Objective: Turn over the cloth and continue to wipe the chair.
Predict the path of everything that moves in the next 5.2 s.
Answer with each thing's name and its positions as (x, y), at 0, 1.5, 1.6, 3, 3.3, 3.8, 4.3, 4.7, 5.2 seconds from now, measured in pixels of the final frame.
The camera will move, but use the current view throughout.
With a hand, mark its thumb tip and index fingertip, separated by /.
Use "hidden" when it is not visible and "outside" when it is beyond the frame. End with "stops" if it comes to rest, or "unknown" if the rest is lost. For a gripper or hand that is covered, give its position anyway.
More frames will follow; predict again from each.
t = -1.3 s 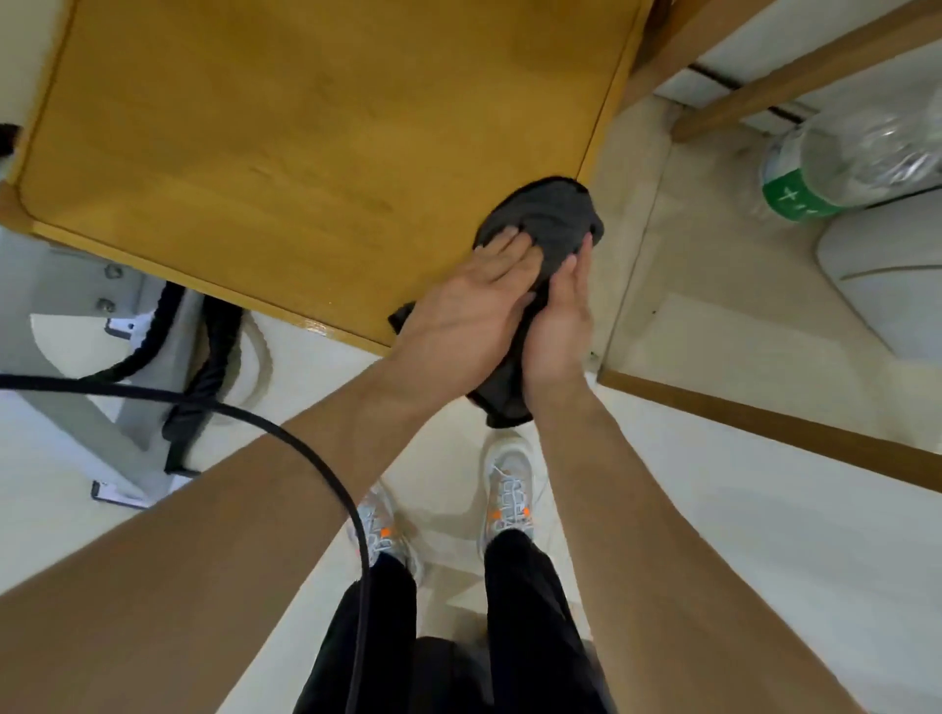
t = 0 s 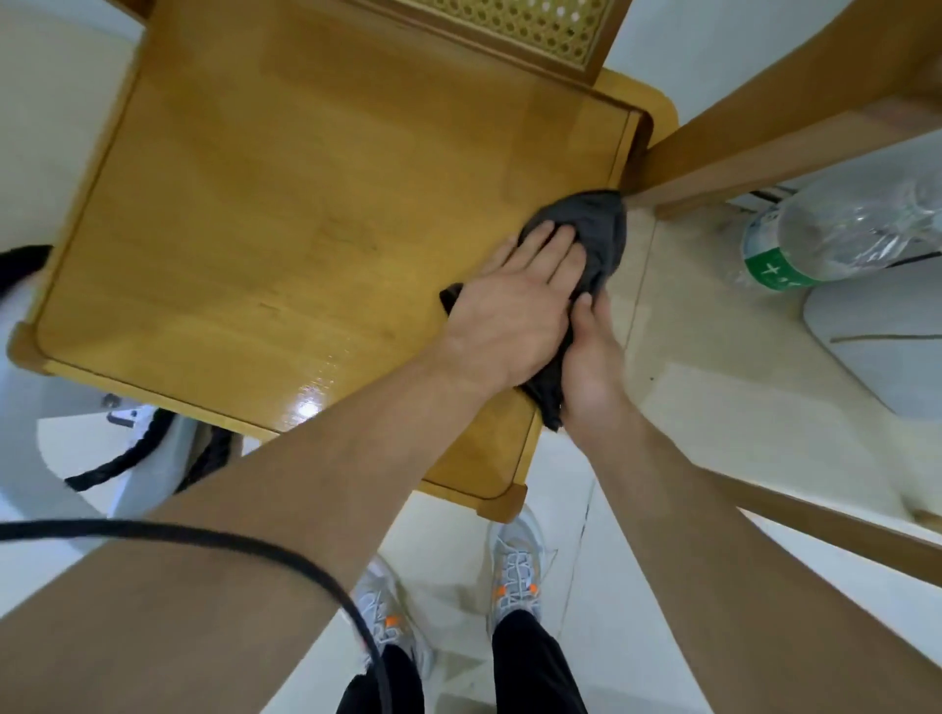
gray and green cleaning cloth: (583, 265) outside outside outside outside outside outside outside outside
left hand: (561, 296)/(569, 240) outside outside outside outside outside outside outside outside
right hand: (580, 299)/(589, 270) outside outside outside outside outside outside outside outside

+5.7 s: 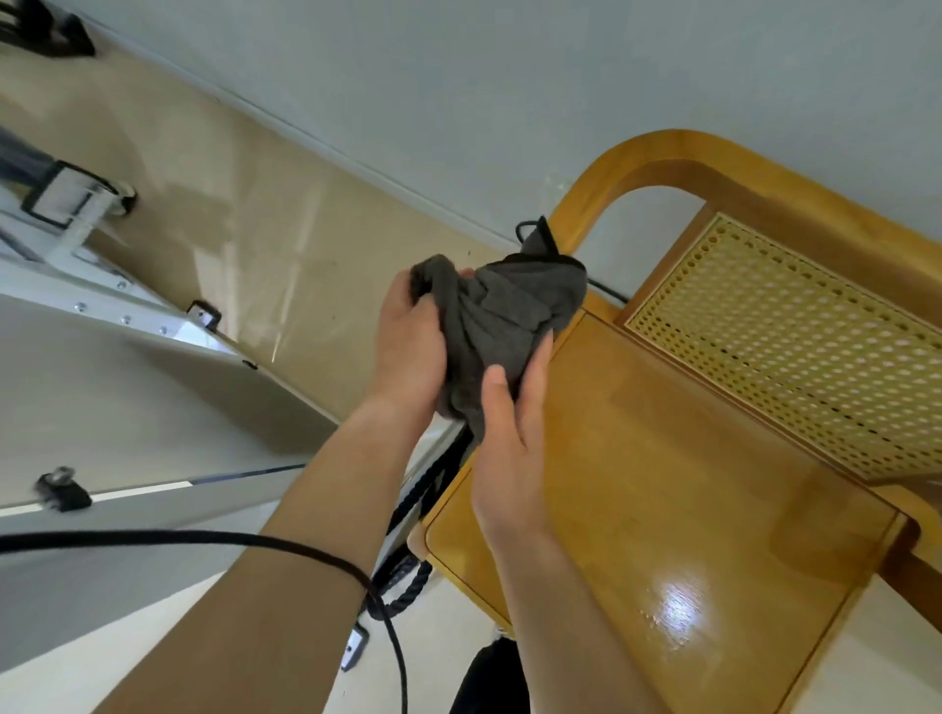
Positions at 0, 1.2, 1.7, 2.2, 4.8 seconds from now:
gray and green cleaning cloth: (493, 321) (528, 365) (484, 391) (434, 420) (560, 294)
left hand: (448, 291)/(459, 271) (510, 310)/(540, 332) unknown
right hand: (487, 362)/(543, 319) (541, 339)/(561, 321) unknown

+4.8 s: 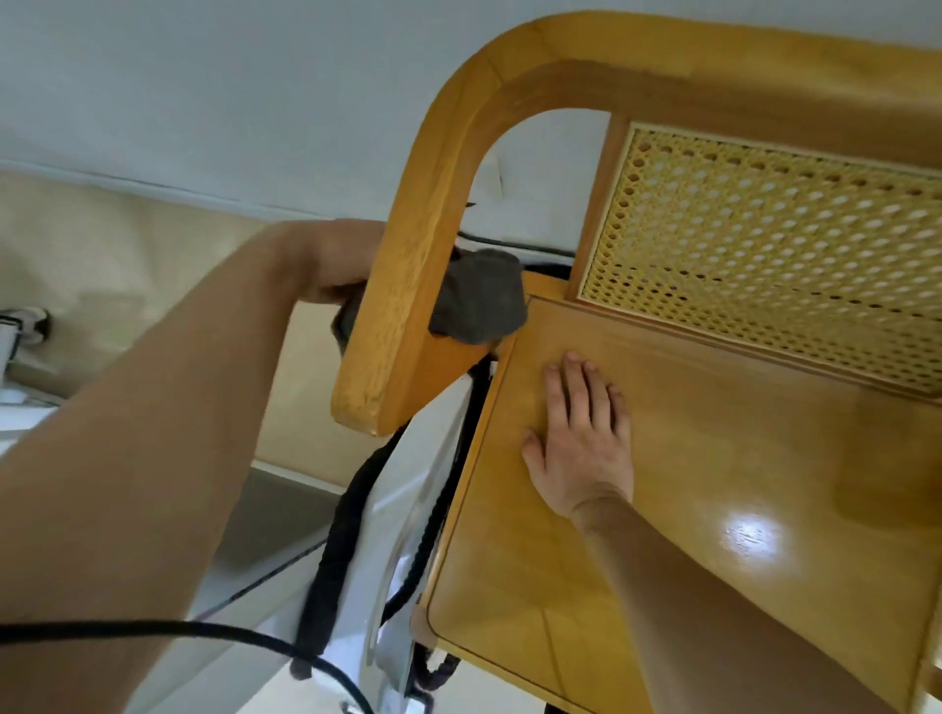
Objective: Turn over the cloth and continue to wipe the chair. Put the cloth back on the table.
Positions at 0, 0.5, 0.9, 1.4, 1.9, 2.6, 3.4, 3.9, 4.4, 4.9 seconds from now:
gray and green cleaning cloth: (471, 297) (236, 203) (905, 103) outside hidden hidden hidden hidden hidden hidden
left hand: (419, 312)/(406, 308) (161, 91)/(174, 130) (916, 56)/(824, 19) unknown
right hand: (530, 431)/(559, 366) (637, 469)/(630, 403) outside outside unknown

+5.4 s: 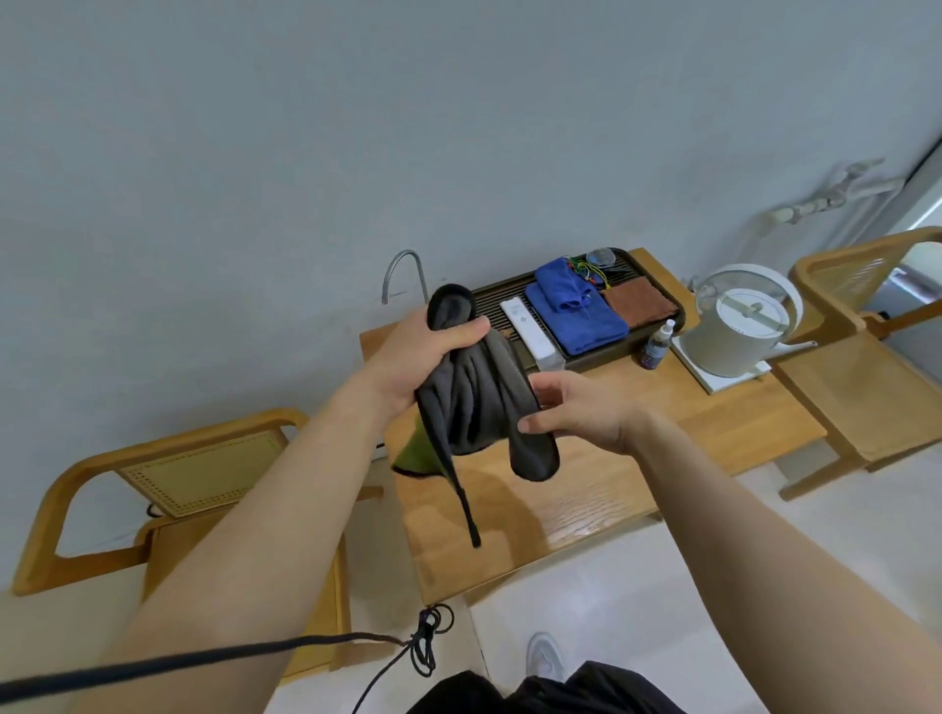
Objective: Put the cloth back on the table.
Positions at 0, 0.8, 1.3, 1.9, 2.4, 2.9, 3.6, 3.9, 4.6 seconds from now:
gray and green cleaning cloth: (471, 400) (571, 446) (585, 415) (583, 376) (561, 338) (556, 361) (555, 463) (557, 492) (567, 466)
left hand: (488, 325)/(488, 332) (542, 373)/(540, 386) (539, 380)/(540, 346) (536, 399)/(512, 399) (431, 341)/(435, 351) (419, 361)/(421, 352) (482, 528)/(483, 520) (481, 487)/(472, 488) (571, 466)/(553, 451)
right hand: (518, 430)/(509, 415) (548, 374)/(536, 377) (585, 371)/(559, 370) (643, 265)/(620, 268) (608, 277)/(589, 281) (605, 275)/(603, 279) (655, 465)/(640, 473) (625, 450)/(605, 448) (583, 475)/(575, 470)

